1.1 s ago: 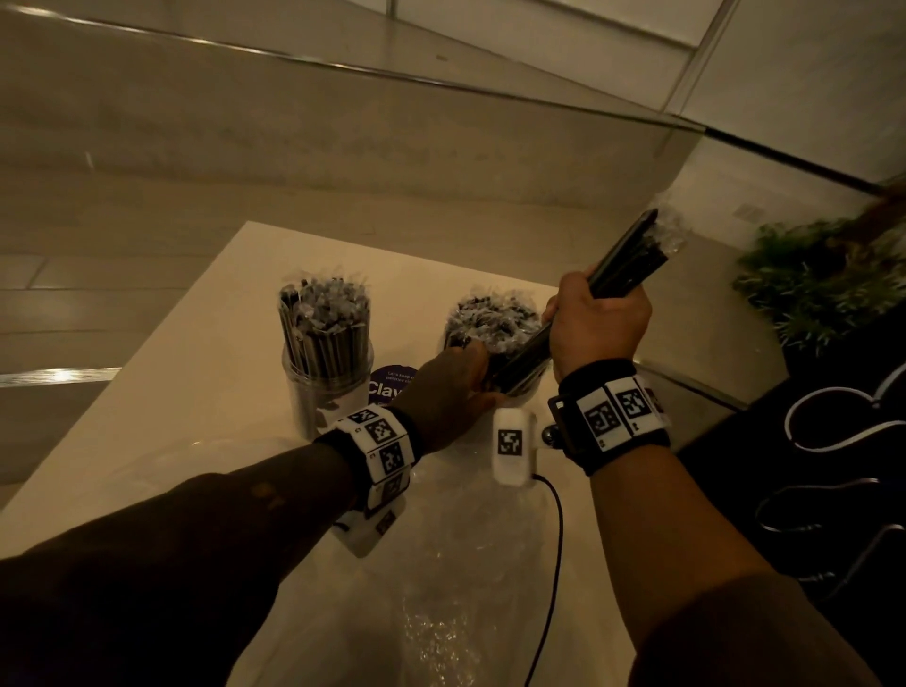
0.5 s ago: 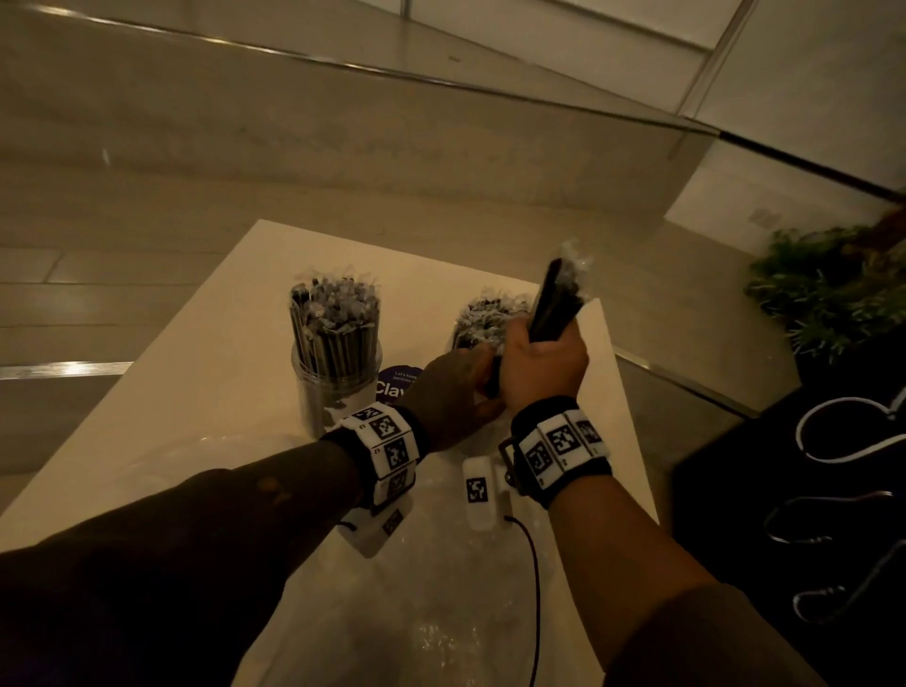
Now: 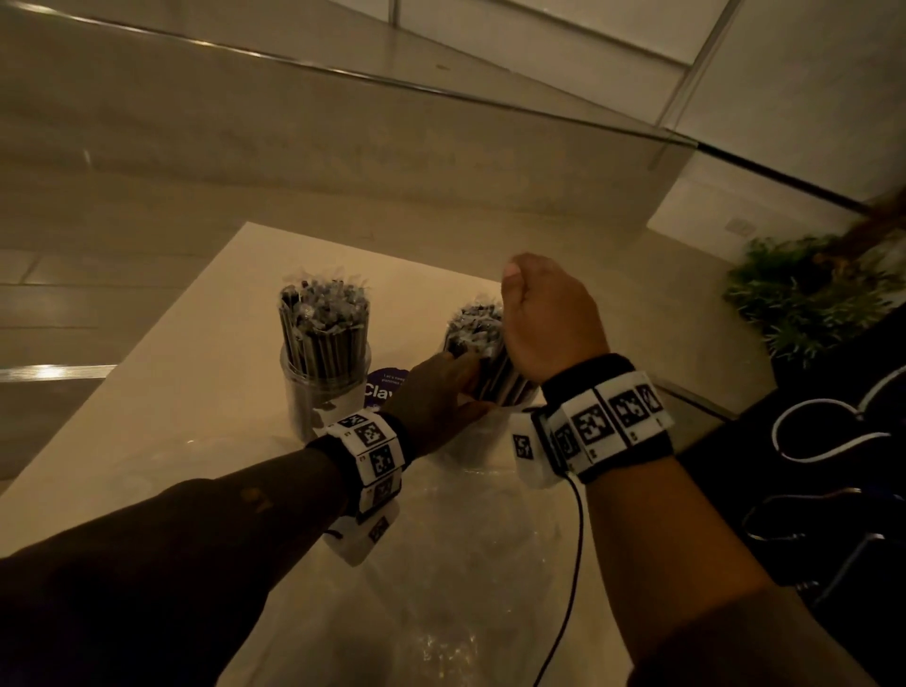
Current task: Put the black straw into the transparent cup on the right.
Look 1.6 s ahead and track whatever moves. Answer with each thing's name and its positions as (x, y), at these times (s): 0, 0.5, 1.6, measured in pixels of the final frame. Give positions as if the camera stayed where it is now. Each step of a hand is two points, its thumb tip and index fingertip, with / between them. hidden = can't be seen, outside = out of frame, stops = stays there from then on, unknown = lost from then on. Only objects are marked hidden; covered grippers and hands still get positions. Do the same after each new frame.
left hand: (489, 403)/(475, 383) (475, 408)/(460, 411) (308, 449)/(243, 399)
right hand: (515, 259)/(510, 277) (478, 346)/(492, 315) (435, 538)/(433, 534)

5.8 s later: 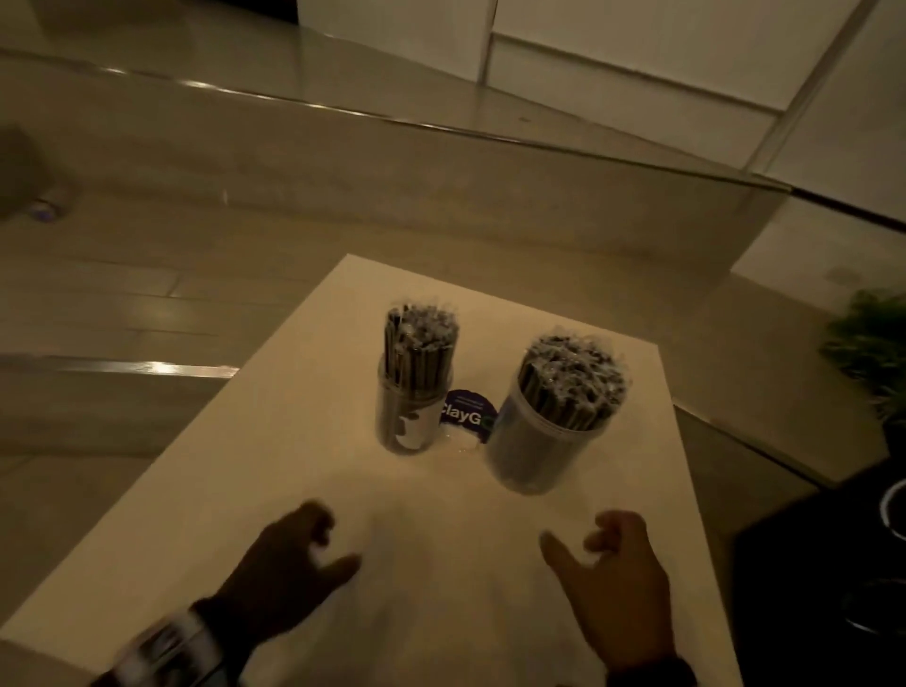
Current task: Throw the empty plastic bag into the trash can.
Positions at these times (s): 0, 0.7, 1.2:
narrow transparent cup of straws: (416, 380) (440, 352) (458, 329)
wide transparent cup of straws: (553, 414) (556, 382) (550, 345)
left hand: (363, 566)/(338, 533) (450, 408)/(407, 368) (468, 383)/(423, 351)
right hand: (536, 543)/(587, 527) (496, 417)/(569, 408) (502, 385)/(568, 374)

